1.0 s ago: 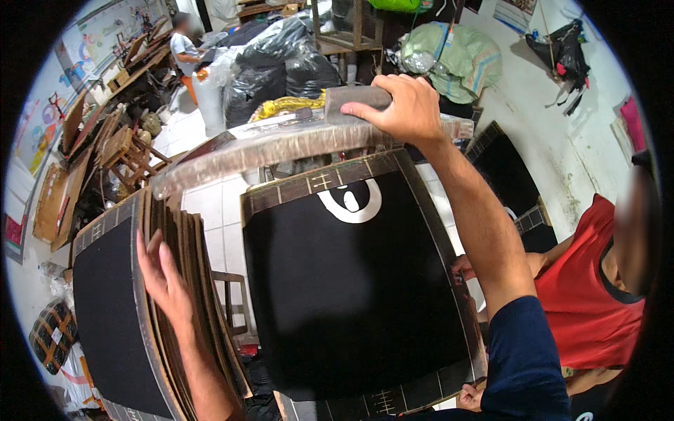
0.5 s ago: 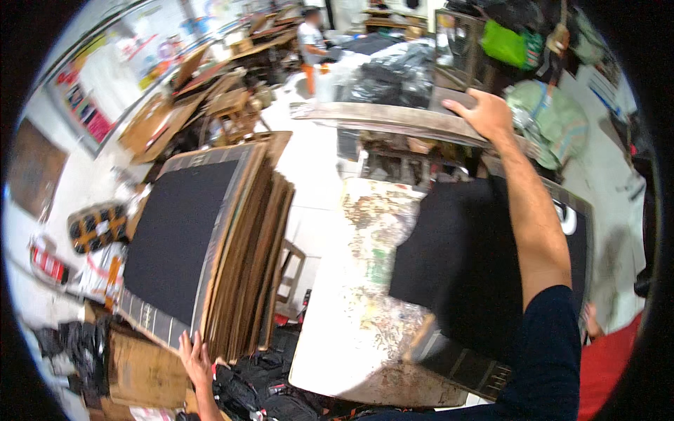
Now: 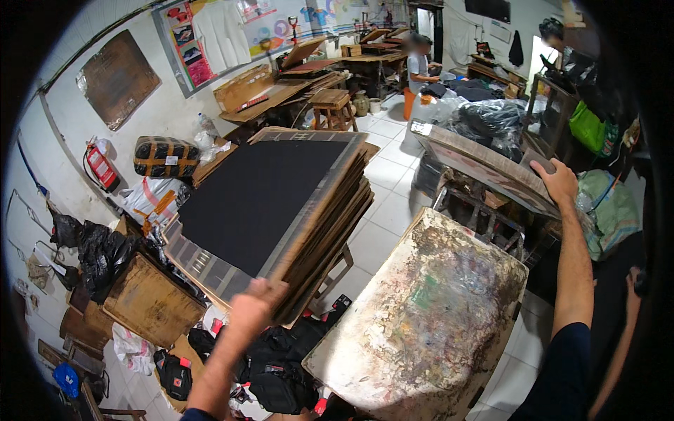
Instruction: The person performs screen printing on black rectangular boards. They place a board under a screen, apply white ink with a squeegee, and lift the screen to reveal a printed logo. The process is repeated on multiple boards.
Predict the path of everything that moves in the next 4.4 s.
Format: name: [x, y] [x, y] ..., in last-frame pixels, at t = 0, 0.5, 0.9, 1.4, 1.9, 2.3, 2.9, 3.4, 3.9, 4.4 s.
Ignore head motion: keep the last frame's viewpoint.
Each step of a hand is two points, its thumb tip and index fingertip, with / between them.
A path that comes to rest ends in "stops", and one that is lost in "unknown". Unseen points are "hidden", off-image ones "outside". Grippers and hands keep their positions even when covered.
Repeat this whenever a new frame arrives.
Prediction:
board with black fabric: [258, 208] [313, 262] [364, 308] [418, 323] [422, 326] [423, 323] [448, 299] stops
hinged screen printing frame: [484, 171] [489, 168] [491, 170] [500, 174] [507, 170] [498, 160] [501, 164] [509, 182] [462, 251] [451, 258]
squeegee: [541, 166] [542, 158] [545, 158] [540, 159] [547, 153] [542, 141] [533, 147] [525, 152] [479, 289] [487, 249]
left hand: [269, 306]/[285, 283] [232, 316]/[231, 330] [280, 371]/[278, 382] [315, 345]/[302, 338] [317, 347]/[299, 343] [322, 348]/[301, 338] [451, 318]/[460, 293] [440, 214]/[429, 195] [399, 273]/[399, 284] [368, 256]/[353, 254]
right hand: [533, 165]/[553, 161] [538, 160]/[557, 156] [536, 160]/[556, 152] [527, 158]/[545, 152] [533, 146]/[546, 140] [534, 141]/[556, 143] [536, 140]/[553, 151] [530, 163]/[546, 170] [466, 290]/[479, 285] [480, 250]/[488, 243]

